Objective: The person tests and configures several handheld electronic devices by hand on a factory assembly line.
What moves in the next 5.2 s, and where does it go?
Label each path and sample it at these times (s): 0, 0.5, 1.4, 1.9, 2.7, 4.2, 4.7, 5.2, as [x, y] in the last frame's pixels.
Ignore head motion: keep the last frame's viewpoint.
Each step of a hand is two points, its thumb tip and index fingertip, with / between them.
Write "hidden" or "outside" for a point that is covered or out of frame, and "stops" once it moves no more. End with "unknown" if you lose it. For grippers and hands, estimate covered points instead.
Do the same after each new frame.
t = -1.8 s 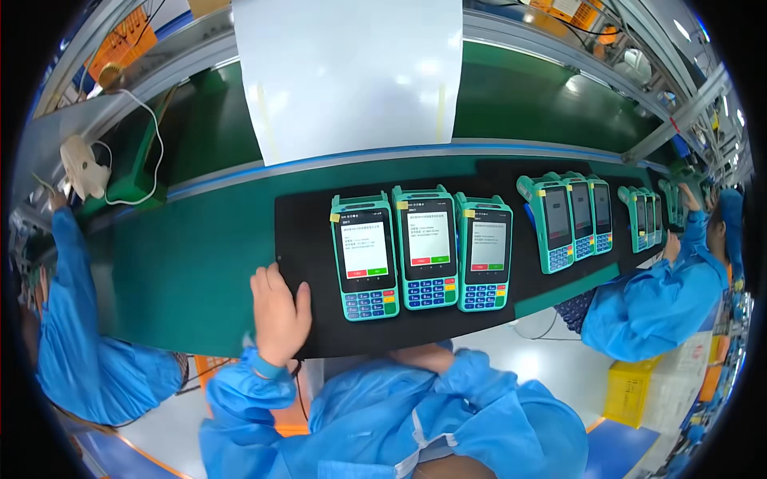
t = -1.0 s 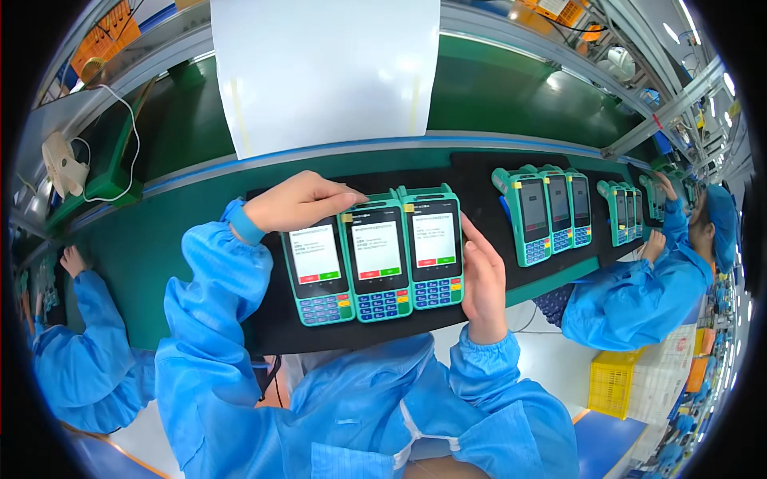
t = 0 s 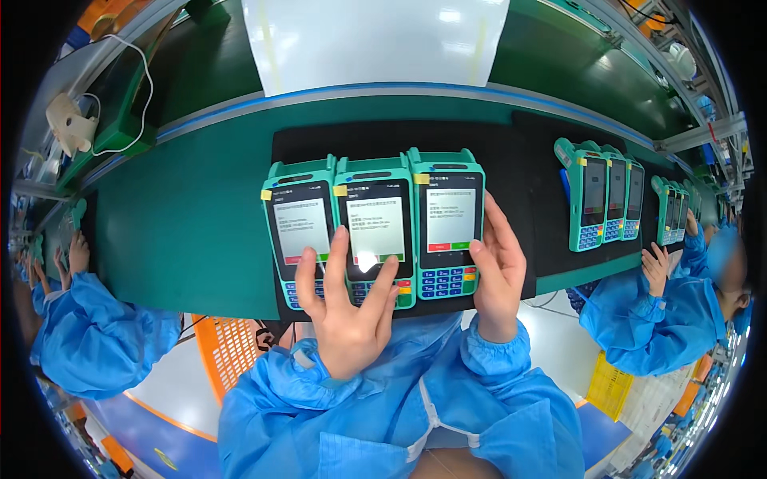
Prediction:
left hand: [382, 290]/[388, 268] [332, 287]/[333, 262] [380, 310]/[275, 253] [379, 294]/[385, 271] [330, 288]/[324, 263] [355, 296]/[360, 270] [399, 285]/[405, 262] [395, 224]/[401, 196]
right hand: [471, 246]/[481, 196] [480, 242]/[486, 196] [479, 267]/[470, 245] [477, 267]/[466, 245] [482, 266]/[470, 246] [485, 276]/[472, 252] [451, 276]/[432, 250] [451, 219]/[433, 193]

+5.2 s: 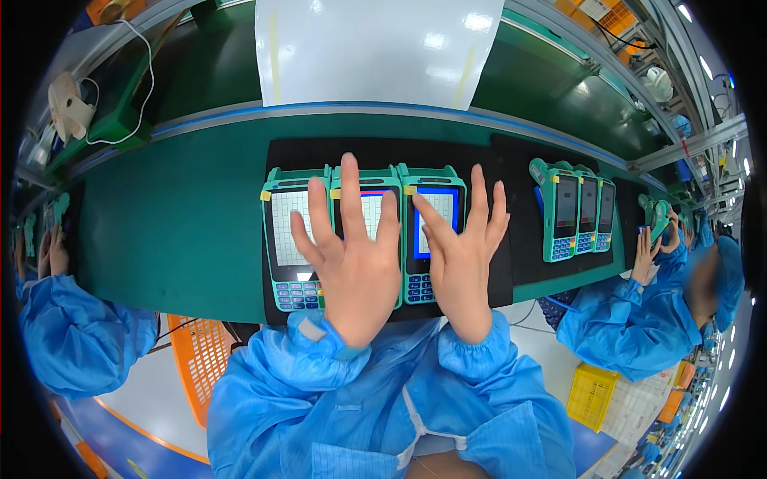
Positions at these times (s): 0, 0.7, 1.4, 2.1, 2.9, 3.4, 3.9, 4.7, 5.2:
black mat: [386, 230] [386, 230] [386, 230] [386, 230] [386, 230] [386, 229] [438, 223] stops
left hand: [380, 234]/[387, 207] [364, 240]/[375, 214] [353, 254]/[364, 229] [343, 253]/[349, 230] [343, 264]/[355, 238] [258, 256]/[261, 245] [335, 254]/[333, 241] [335, 261]/[333, 240] [337, 260]/[333, 239]
right hand: [432, 231]/[416, 206] [440, 235]/[422, 211] [449, 239]/[433, 219] [457, 242]/[442, 221] [453, 254]/[439, 229] [460, 259]/[447, 236] [418, 239]/[401, 214] unknown

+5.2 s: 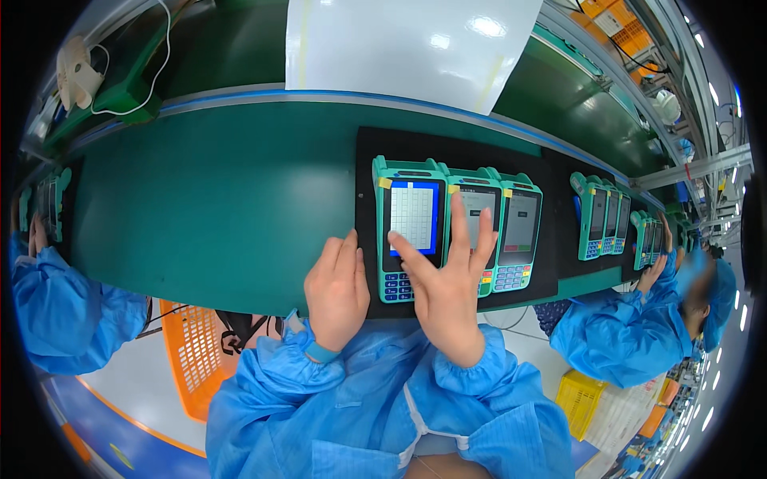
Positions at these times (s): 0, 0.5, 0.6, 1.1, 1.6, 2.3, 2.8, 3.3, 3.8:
green payment terminal: [410, 229] [410, 229] [410, 229] [410, 229] [410, 229] [410, 229] [410, 229] [410, 229] [551, 216]
green payment terminal: [472, 229] [472, 229] [472, 229] [472, 229] [472, 229] [472, 229] [472, 229] [472, 229] [593, 226]
green payment terminal: [518, 232] [518, 232] [518, 232] [518, 232] [518, 232] [518, 232] [518, 232] [518, 232] [614, 231]
black mat: [461, 224] [461, 224] [461, 224] [461, 224] [461, 224] [461, 224] [461, 224] [472, 224] [557, 214]
right hand: [415, 264]/[394, 240] [426, 259]/[406, 237] [426, 278]/[404, 255] [434, 234]/[415, 213] [443, 215]/[426, 192] [429, 247]/[412, 222] [313, 306]/[288, 281] [313, 255]/[312, 222] [494, 232]/[489, 203]

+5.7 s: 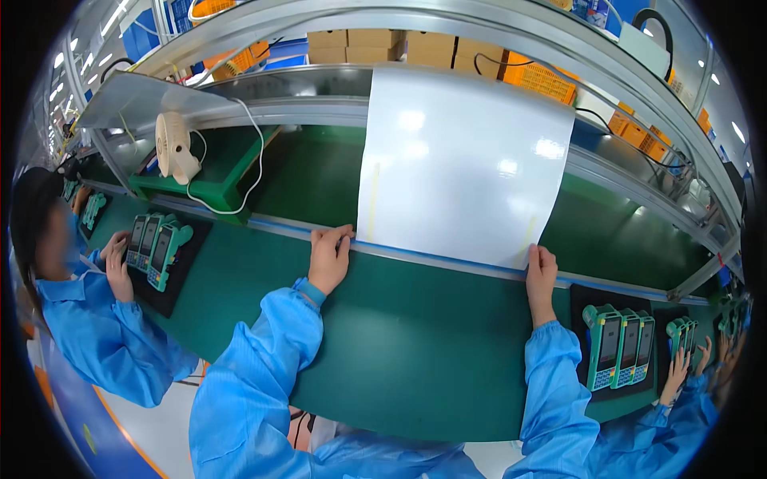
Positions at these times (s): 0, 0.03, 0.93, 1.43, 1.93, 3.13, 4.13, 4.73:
green payment terminal: [138, 241] [138, 241] [138, 241] [138, 241] [148, 266] [370, 342] [359, 359] [362, 358]
green payment terminal: [150, 244] [150, 244] [150, 244] [150, 244] [163, 271] [426, 370] stops
green payment terminal: [165, 253] [165, 253] [165, 253] [165, 253] [191, 279] [489, 356] [469, 379] [474, 380]
black mat: [168, 261] [168, 261] [168, 261] [180, 286] [189, 287] [415, 366] stops
left hand: [347, 238]/[350, 228] [347, 240]/[352, 229] [358, 245]/[359, 231] [233, 325]/[197, 315] [216, 324]/[211, 319] [480, 470]/[477, 451] [411, 300]/[422, 304] [406, 411]/[421, 397]
right hand: [531, 246]/[529, 249] [531, 246]/[530, 249] [547, 243]/[542, 242] [567, 239]/[556, 233] [560, 237]/[549, 233] [560, 278]/[548, 272] [485, 391]/[497, 361] [489, 395]/[503, 363]

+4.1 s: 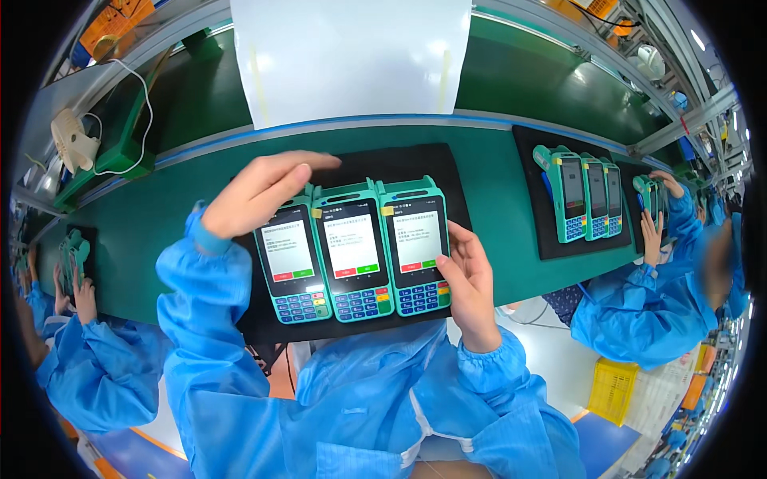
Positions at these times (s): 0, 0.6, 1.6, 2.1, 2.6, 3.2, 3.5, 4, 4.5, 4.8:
left hand: [309, 167]/[332, 172] [357, 301]/[366, 279] [348, 322]/[249, 256] [357, 304]/[362, 281] [353, 297]/[360, 277] [362, 260]/[360, 234] [372, 228]/[377, 204] [329, 249]/[334, 223] [324, 304]/[334, 281] [363, 297]/[373, 275]
right hand: [437, 257]/[442, 220] [443, 261]/[449, 220] [446, 271]/[455, 221] [451, 285]/[441, 267] [458, 290]/[444, 275] [432, 249]/[417, 228] [416, 229]/[403, 208] [451, 248]/[437, 227] unknown

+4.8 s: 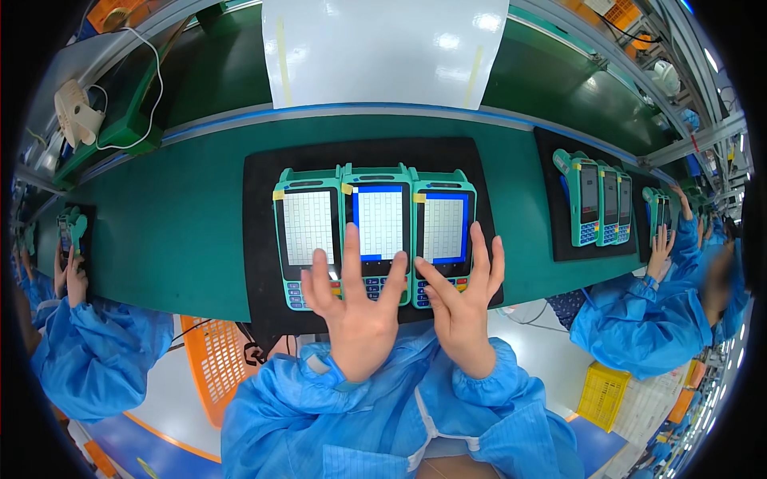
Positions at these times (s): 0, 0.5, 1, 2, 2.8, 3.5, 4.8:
left hand: [379, 290]/[393, 268] [387, 227]/[396, 201] [371, 241]/[384, 218] [358, 289]/[373, 263] [350, 293]/[360, 271] [322, 262]/[329, 235] [259, 262]/[243, 247]
right hand: [430, 290]/[416, 268] [438, 227]/[424, 205] [447, 231]/[433, 211] [455, 280]/[442, 260] [463, 285]/[449, 266] [467, 255]/[455, 233] [412, 277]/[395, 258]

